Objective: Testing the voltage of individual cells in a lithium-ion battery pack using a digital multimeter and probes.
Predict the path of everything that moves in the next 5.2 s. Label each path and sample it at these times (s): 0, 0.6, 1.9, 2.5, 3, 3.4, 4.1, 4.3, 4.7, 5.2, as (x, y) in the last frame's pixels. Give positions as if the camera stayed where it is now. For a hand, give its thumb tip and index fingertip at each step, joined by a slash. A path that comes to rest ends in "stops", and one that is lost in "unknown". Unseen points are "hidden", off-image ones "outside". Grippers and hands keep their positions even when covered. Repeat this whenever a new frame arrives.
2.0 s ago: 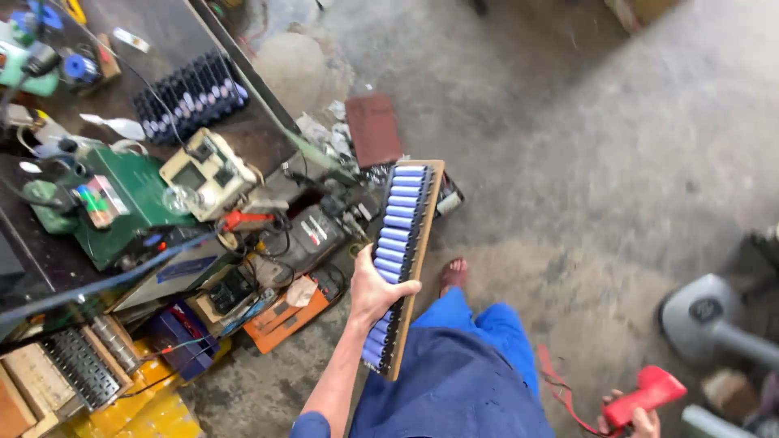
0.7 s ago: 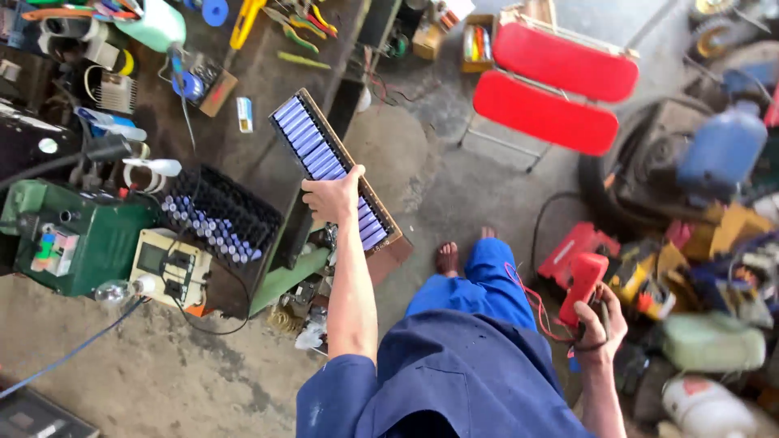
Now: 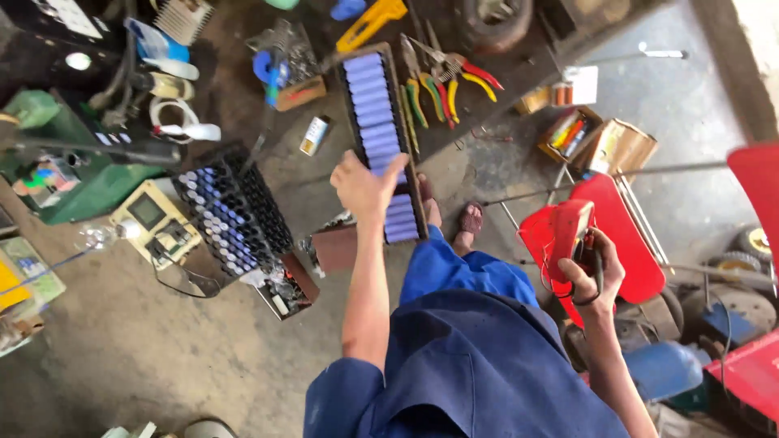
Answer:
red digital multimeter with probes: (571, 241) (507, 184) (515, 162) (557, 155) (566, 149) (580, 152) (566, 132) stops
white and blue lighter: (314, 135) (302, 82) (261, 55) stops
yellow utility knife: (370, 23) (370, 23) (403, 2) outside outside hidden hidden hidden hidden hidden
left hand: (407, 161)/(346, 154) (321, 71)/(289, 77) (377, 4)/outside outside outside outside (448, 95)/(411, 91) (463, 99)/(440, 104) (459, 121)/(432, 104) (446, 102)/(436, 112)
right hand: (556, 262)/(588, 231) (497, 207)/(523, 172) (512, 185)/(535, 153) (549, 176)/(575, 148) (557, 170)/(581, 141) (575, 171)/(597, 146) (559, 157)/(583, 123) (555, 153)/(579, 118) (556, 152)/(579, 118) (561, 150)/(582, 116)

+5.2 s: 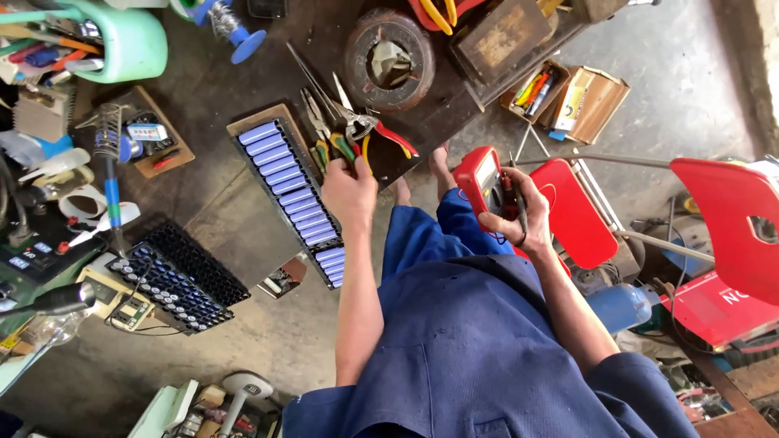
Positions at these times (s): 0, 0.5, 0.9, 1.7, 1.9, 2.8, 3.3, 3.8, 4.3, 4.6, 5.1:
red digital multimeter with probes: (484, 186) (488, 195) (512, 193) (500, 184) (509, 178) (495, 183) (488, 189) (491, 186) (486, 184) (485, 182) (452, 195)
bunch of green-handled pliers: (330, 136) (386, 103) hidden hidden hidden hidden hidden hidden hidden hidden hidden
bunch of red-and-yellow-handled snips: (364, 124) (364, 124) (364, 124) (365, 143) (385, 51) outside outside stops
small olive-green screwdriver: (323, 178) (323, 178) (323, 178) (323, 178) (323, 178) (307, 157) (343, 115) (359, 8) stops
metal tweezers: (306, 72) (306, 72) (306, 72) (306, 72) (306, 72) (306, 72) (303, 68) (349, 55) stops
blue solder wire spool: (230, 26) (230, 26) (230, 26) (230, 26) (230, 26) (230, 26) (230, 26) (230, 26) (230, 46) (197, 153) outside
left hand: (361, 160)/(353, 169) (423, 142)/(422, 155) (463, 58)/(446, 48) (373, 173)/(360, 174) (397, 93)/(377, 77) (327, 159)/(302, 149) (314, 84)/(297, 82) (287, 56)/(257, 53) (215, 65)/(212, 64) (178, 175)/(174, 178) outside
right hand: (477, 217)/(501, 170) (482, 223)/(505, 177) (506, 220)/(529, 177) (491, 215)/(518, 167) (500, 209)/(526, 166) (491, 215)/(514, 165) (479, 223)/(503, 174) (483, 218)/(506, 170) (481, 213)/(507, 163) (475, 214)/(501, 164) (449, 222)/(469, 171)

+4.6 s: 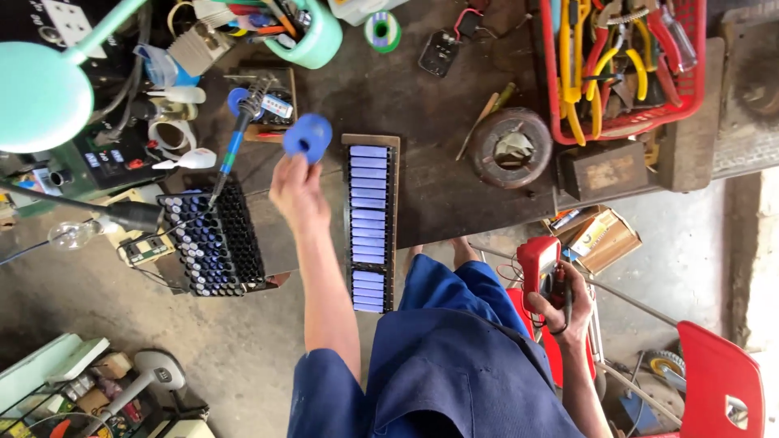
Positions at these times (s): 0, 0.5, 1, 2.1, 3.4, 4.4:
blue-cell battery pack on wooden board: (370, 224) (370, 224) (370, 224) (370, 224) (372, 213) (374, 150)
red digital multimeter with probes: (542, 273) (514, 271) (523, 275) (542, 267) (444, 263) (421, 185)
blue solder wire spool: (308, 139) outside outside hidden hidden hidden
small green solder spool: (382, 32) (382, 32) (382, 32) (388, 30) (342, 294) (353, 265)
left hand: (303, 152)/(298, 153) (244, 28)/(244, 82) outside (415, 34)/(367, 22) (332, 293)/(349, 286) (353, 269)/(356, 262)
right hand: (525, 295)/(559, 263) (505, 294)/(533, 257) (516, 295)/(542, 263) (527, 288)/(561, 257) (437, 291)/(460, 249) (431, 203)/(442, 182)

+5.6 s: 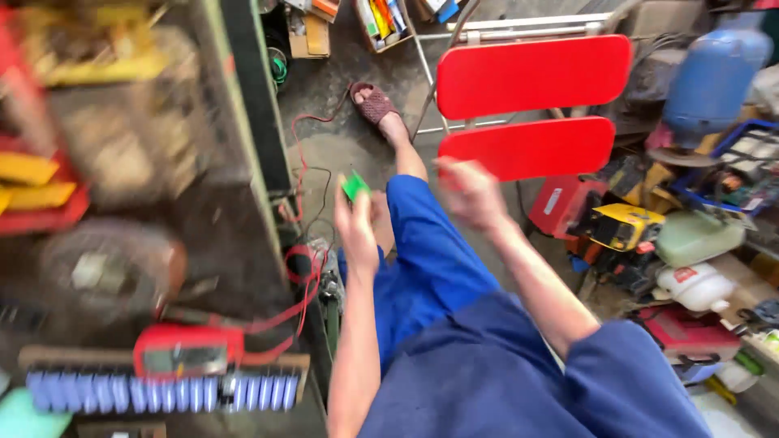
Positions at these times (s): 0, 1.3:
red folding chair: (531, 107) (519, 73)
left hand: (361, 193)/(347, 180) (318, 82)/(318, 90)
right hand: (438, 183)/(435, 163) (474, 84)/(492, 66)

